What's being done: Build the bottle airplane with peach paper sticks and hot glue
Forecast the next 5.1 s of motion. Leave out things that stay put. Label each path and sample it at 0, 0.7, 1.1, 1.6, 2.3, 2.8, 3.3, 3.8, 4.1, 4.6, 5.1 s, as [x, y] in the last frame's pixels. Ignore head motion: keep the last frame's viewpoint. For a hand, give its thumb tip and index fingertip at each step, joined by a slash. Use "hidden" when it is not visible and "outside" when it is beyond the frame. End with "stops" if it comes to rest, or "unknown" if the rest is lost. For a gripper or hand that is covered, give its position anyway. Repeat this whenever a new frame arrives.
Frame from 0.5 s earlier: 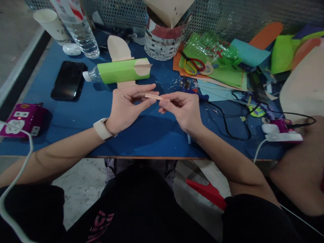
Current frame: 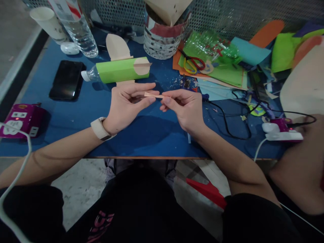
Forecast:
rolled peach paper stick: [155, 97] [161, 96] [161, 105] [163, 105] [164, 104] [164, 102] [165, 103] [165, 103] [166, 102] [167, 105] [167, 107]
left hand: [160, 100]/[157, 87] [153, 90]/[154, 81] [161, 99]/[159, 105] [167, 112]/[161, 109] [164, 109]/[163, 109] [164, 108]/[165, 101] [165, 113]/[166, 105] [161, 112]/[164, 108] [159, 112]/[165, 107] [162, 112]/[162, 109] [162, 113]/[162, 113]
right hand: [160, 98]/[160, 97] [165, 97]/[163, 95] [158, 108]/[157, 103] [155, 112]/[161, 104] [161, 110]/[166, 103] [163, 101]/[170, 98] [162, 101]/[172, 97] [167, 100]/[170, 98] [168, 98]/[171, 98] [167, 106]/[172, 100] [165, 114]/[173, 105]

